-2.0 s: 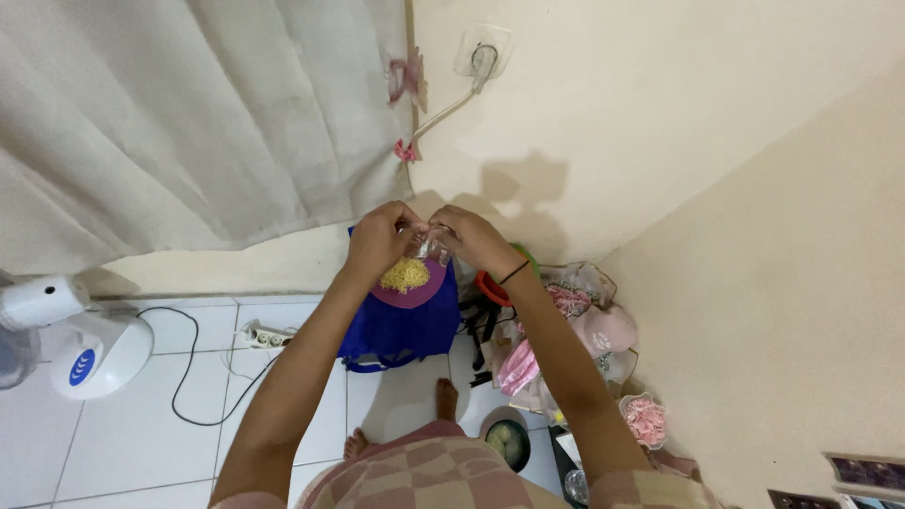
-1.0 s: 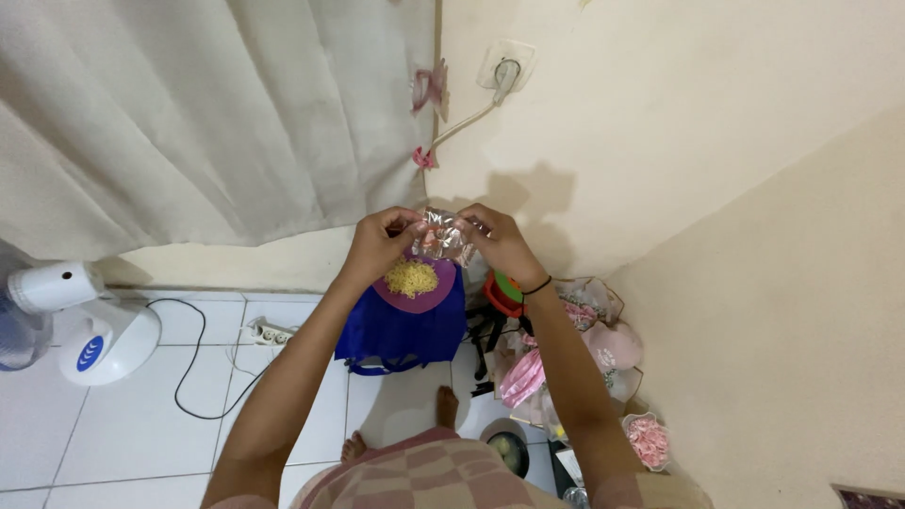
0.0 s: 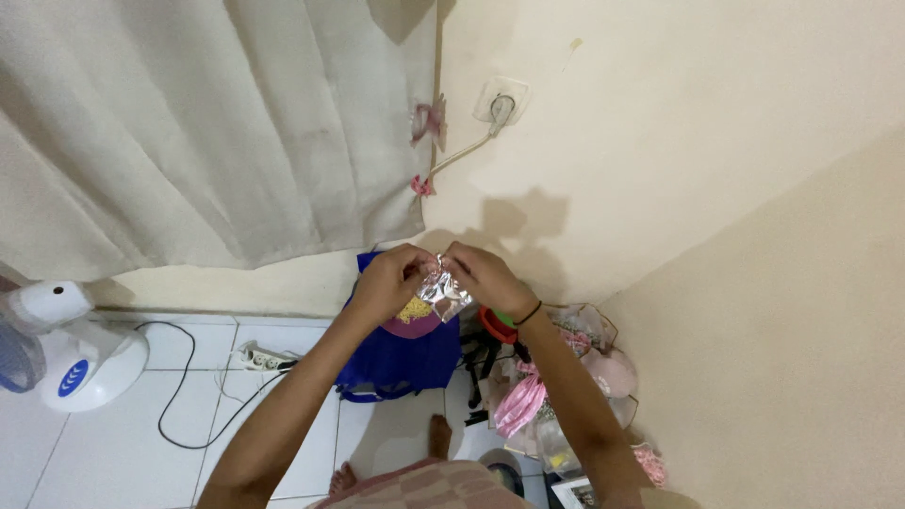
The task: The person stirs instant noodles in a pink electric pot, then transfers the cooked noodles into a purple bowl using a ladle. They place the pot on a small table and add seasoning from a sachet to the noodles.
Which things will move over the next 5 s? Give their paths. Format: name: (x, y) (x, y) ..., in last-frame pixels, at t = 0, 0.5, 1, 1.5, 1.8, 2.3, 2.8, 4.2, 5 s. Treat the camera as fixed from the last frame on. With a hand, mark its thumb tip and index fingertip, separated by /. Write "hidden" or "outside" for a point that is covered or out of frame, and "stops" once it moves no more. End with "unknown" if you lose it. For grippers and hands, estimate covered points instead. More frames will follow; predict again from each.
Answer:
left hand: (431, 268)/(433, 262) (423, 277)/(435, 257) (437, 284)/(436, 280) (432, 277)/(434, 272) (438, 284)/(439, 279) (452, 266)/(457, 250) (440, 267)/(445, 257) (439, 260)/(437, 256) (431, 262)/(437, 258)
right hand: (448, 262)/(450, 268) (448, 268)/(452, 276) (454, 275)/(449, 281) (455, 274)/(448, 274) (460, 267)/(452, 266) (469, 270)/(458, 264) (450, 259)/(446, 251) (453, 237)/(446, 242) (439, 260)/(447, 257)

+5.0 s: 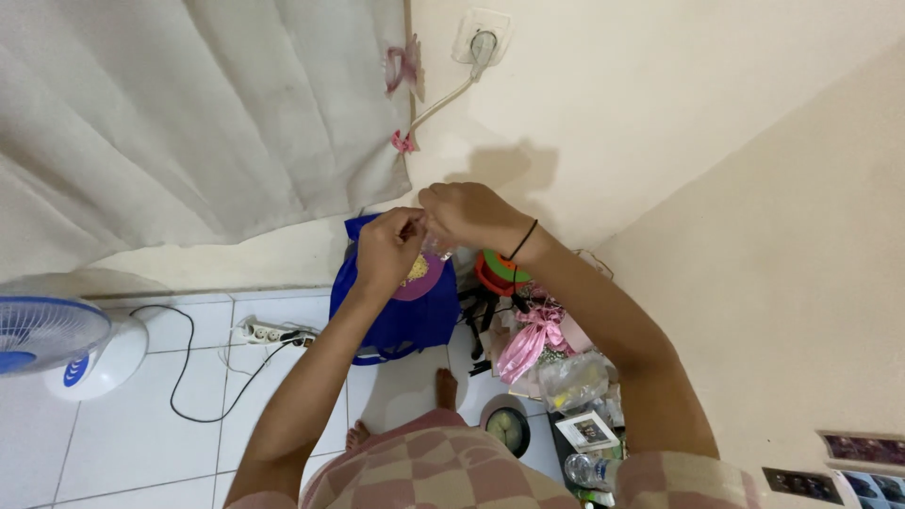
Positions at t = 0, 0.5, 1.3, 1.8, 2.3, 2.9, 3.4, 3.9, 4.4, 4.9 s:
silver foil seasoning sachet: (437, 240) (423, 201) (428, 202) (417, 187) (427, 214) (441, 197) (445, 200) (441, 210) (435, 214) (421, 190)
left hand: (419, 221)/(424, 216) (407, 188)/(407, 185) (416, 192)/(415, 194) (409, 190)/(413, 178) (415, 192)/(419, 187) (441, 191)/(428, 172) (447, 195)/(439, 186) (435, 200)/(433, 192) (430, 205)/(434, 201) (417, 193)/(416, 190)
right hand: (427, 218)/(435, 214) (409, 172)/(417, 185) (409, 182)/(408, 181) (413, 161)/(413, 166) (413, 177)/(424, 184) (426, 155)/(438, 164) (420, 167)/(438, 172) (430, 184)/(445, 189) (432, 195)/(439, 202) (420, 177)/(421, 187)

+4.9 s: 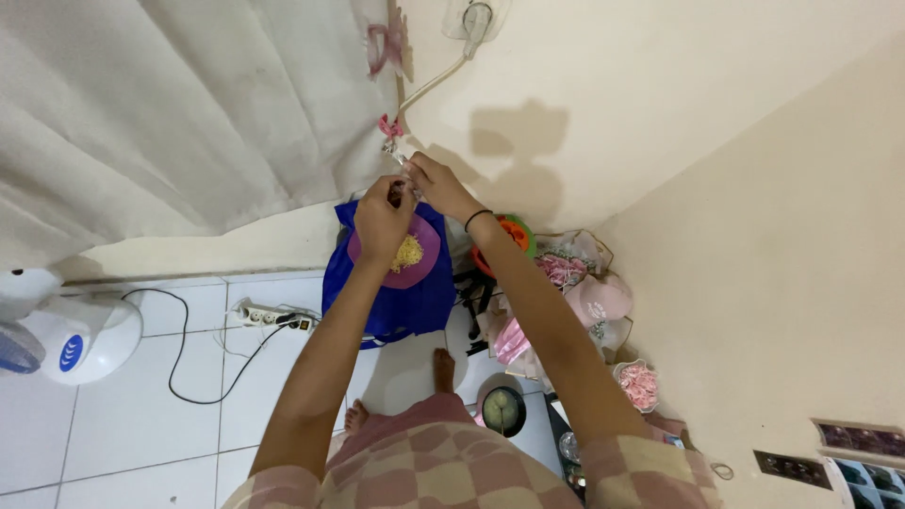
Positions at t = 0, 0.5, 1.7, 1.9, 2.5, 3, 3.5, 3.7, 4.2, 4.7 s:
silver foil seasoning sachet: (409, 181) (416, 187) (420, 238) (416, 243) (399, 246) (397, 257) (392, 241) (390, 244) stops
left hand: (404, 185)/(403, 181) (421, 194)/(416, 189) (419, 221)/(417, 217) (413, 230)/(411, 224) (389, 251)/(371, 249) (383, 244)/(378, 252) (395, 238)/(384, 234) (385, 248)/(379, 237) (376, 251)/(376, 243) (381, 248)/(382, 238)
right hand: (407, 167)/(409, 177) (416, 172)/(422, 182) (417, 256)/(423, 240) (410, 252)/(421, 261) (401, 241)/(423, 251) (408, 246)/(405, 247) (406, 237)/(401, 233) (401, 235)/(397, 232) (396, 238)/(393, 236) (393, 241)/(394, 241)

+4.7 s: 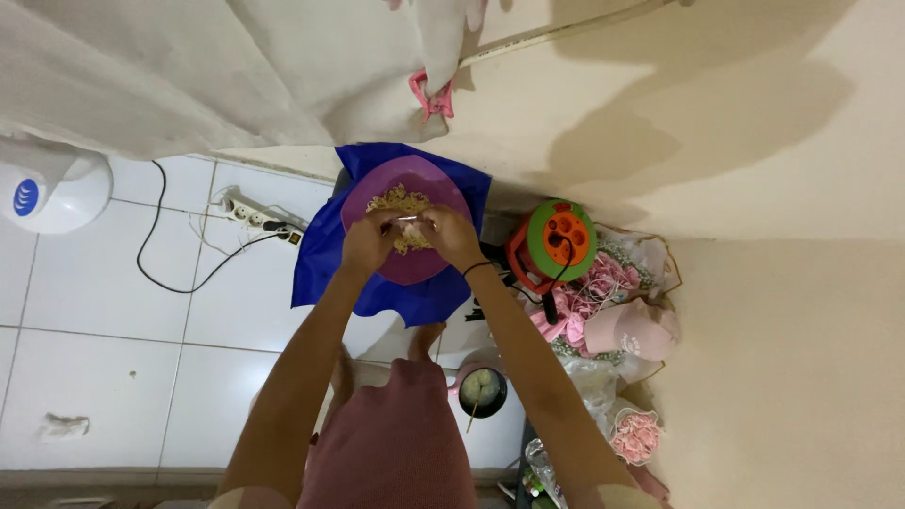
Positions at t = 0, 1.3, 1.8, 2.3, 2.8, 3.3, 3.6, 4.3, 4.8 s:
left hand: (400, 225)/(406, 210) (397, 223)/(400, 217) (395, 226)/(400, 226) (398, 225)/(400, 214) (398, 226)/(406, 216) (402, 223)/(413, 217) (400, 222)/(405, 213) (365, 195)/(363, 194) (374, 204)/(373, 198)
right hand: (418, 221)/(419, 219) (420, 224)/(421, 217) (421, 222)/(427, 226) (426, 219)/(428, 217) (425, 222)/(426, 215) (422, 225)/(424, 220) (418, 227)/(419, 208) (430, 216)/(422, 213) (420, 200)/(440, 219)

